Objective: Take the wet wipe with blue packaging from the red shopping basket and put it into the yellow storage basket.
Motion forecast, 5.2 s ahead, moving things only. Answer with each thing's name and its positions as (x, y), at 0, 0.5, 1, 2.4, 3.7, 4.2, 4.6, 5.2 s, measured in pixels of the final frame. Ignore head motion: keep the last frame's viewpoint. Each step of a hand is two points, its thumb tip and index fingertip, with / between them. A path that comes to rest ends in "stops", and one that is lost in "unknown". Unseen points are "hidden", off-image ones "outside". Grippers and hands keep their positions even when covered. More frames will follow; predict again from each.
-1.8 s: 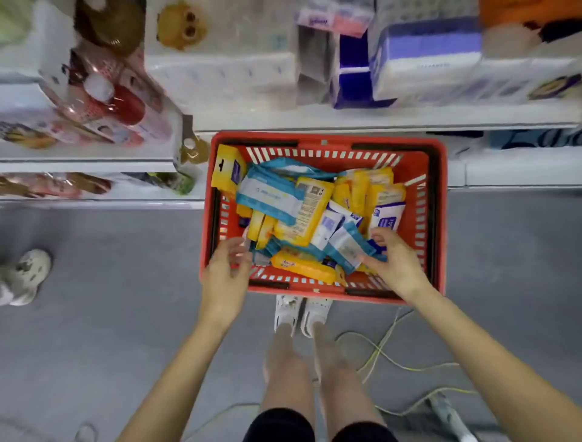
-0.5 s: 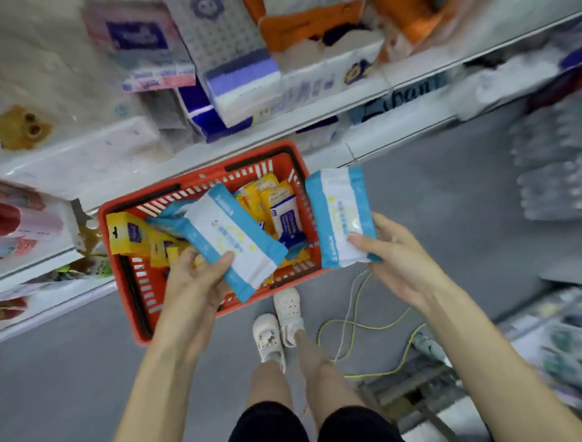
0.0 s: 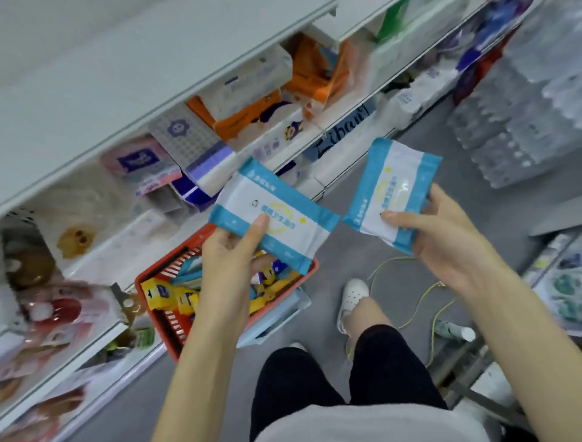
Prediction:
teal and white wet wipe pack: (275, 216) (415, 43) outside outside outside outside outside outside
teal and white wet wipe pack: (393, 194) (520, 27) outside outside outside stops
left hand: (262, 215)/(265, 203) (413, 38)/(407, 32) outside outside outside outside outside outside
right hand: (383, 215)/(389, 181) (532, 20)/(518, 18) outside outside outside outside outside outside

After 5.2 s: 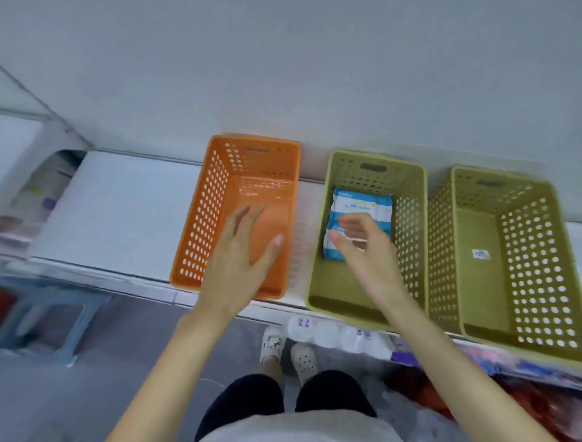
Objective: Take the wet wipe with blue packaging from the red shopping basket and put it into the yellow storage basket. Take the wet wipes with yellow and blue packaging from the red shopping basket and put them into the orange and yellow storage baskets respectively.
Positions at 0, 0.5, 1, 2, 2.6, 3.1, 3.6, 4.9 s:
left hand: (284, 234)/(264, 203) outside outside outside outside outside outside outside
right hand: (330, 231)/(336, 222) outside outside outside outside outside outside outside

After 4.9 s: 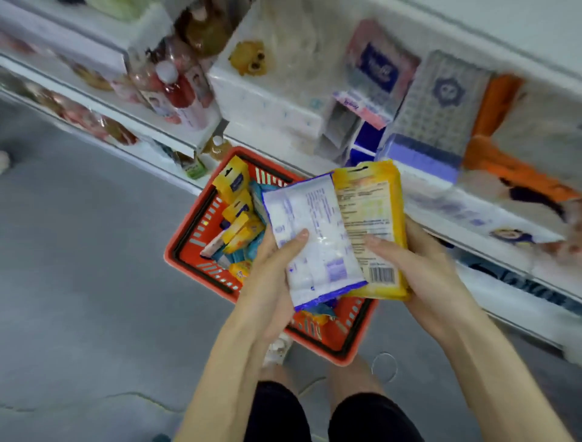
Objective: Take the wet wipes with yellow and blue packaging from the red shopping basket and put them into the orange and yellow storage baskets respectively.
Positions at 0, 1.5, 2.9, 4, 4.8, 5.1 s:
yellow wet wipe pack: (373, 230) hidden outside outside stops
blue and white alcohol wipe pack: (313, 241) hidden outside hidden outside outside

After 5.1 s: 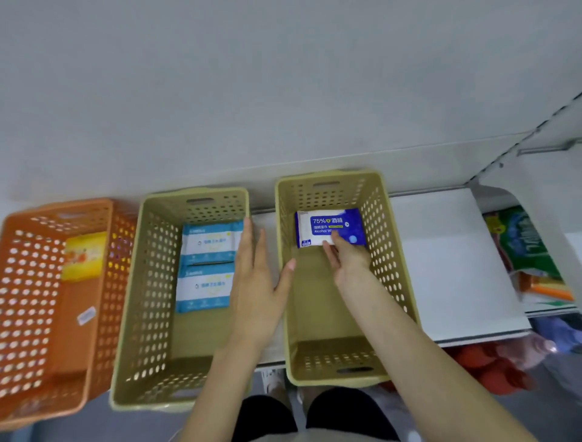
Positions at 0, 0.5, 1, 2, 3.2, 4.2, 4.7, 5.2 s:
blue and white alcohol wipe pack: (329, 228) (328, 229) (319, 248) stops
left hand: (294, 258)/(261, 223) (295, 250)/(258, 218) (207, 304)/(190, 265) outside outside outside outside outside
right hand: (326, 232)/(332, 232) (328, 234)/(327, 249) (300, 252)/(297, 259) outside outside outside outside outside

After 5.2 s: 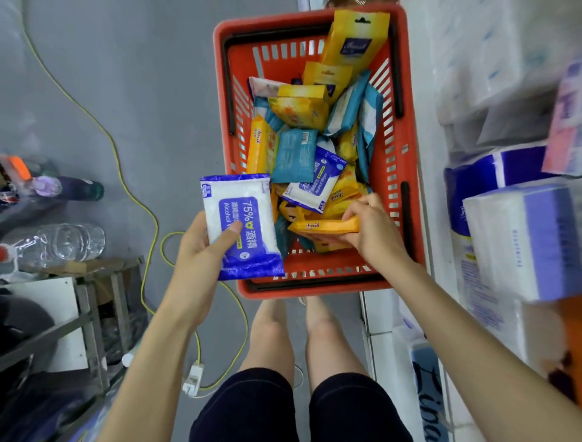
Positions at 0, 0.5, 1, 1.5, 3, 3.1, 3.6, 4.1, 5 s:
blue and white alcohol wipe pack: (241, 226) (393, 248) hidden hidden hidden hidden hidden hidden hidden
left hand: (237, 220)/(236, 207) (404, 226)/(438, 134) unknown

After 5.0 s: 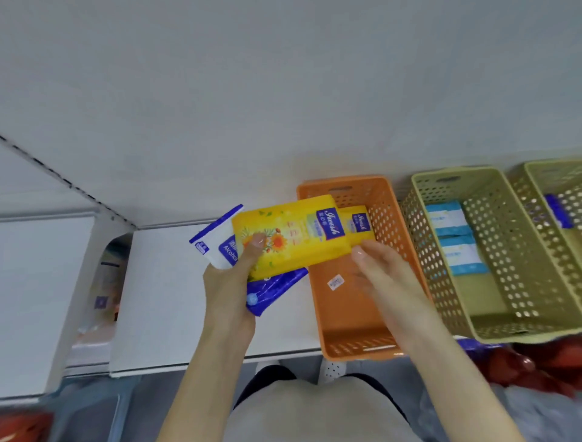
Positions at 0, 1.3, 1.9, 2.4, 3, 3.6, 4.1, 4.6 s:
blue and white alcohol wipe pack: (238, 264) (268, 282) (357, 293) (573, 285) outside (549, 249) (549, 248) outside
yellow wet wipe pack: (291, 236) (348, 266) (378, 266) stops
left hand: (266, 239)/(250, 228) (254, 251)/(263, 262) (352, 275)/(362, 275) (554, 268)/(554, 254) outside/(579, 222) outside/(580, 222) outside/(577, 223) outside/(576, 228)
right hand: (355, 249)/(355, 239) (349, 273)/(353, 277) (384, 311)/(371, 298) outside outside (554, 243)/(560, 254) (559, 253)/(559, 262) outside

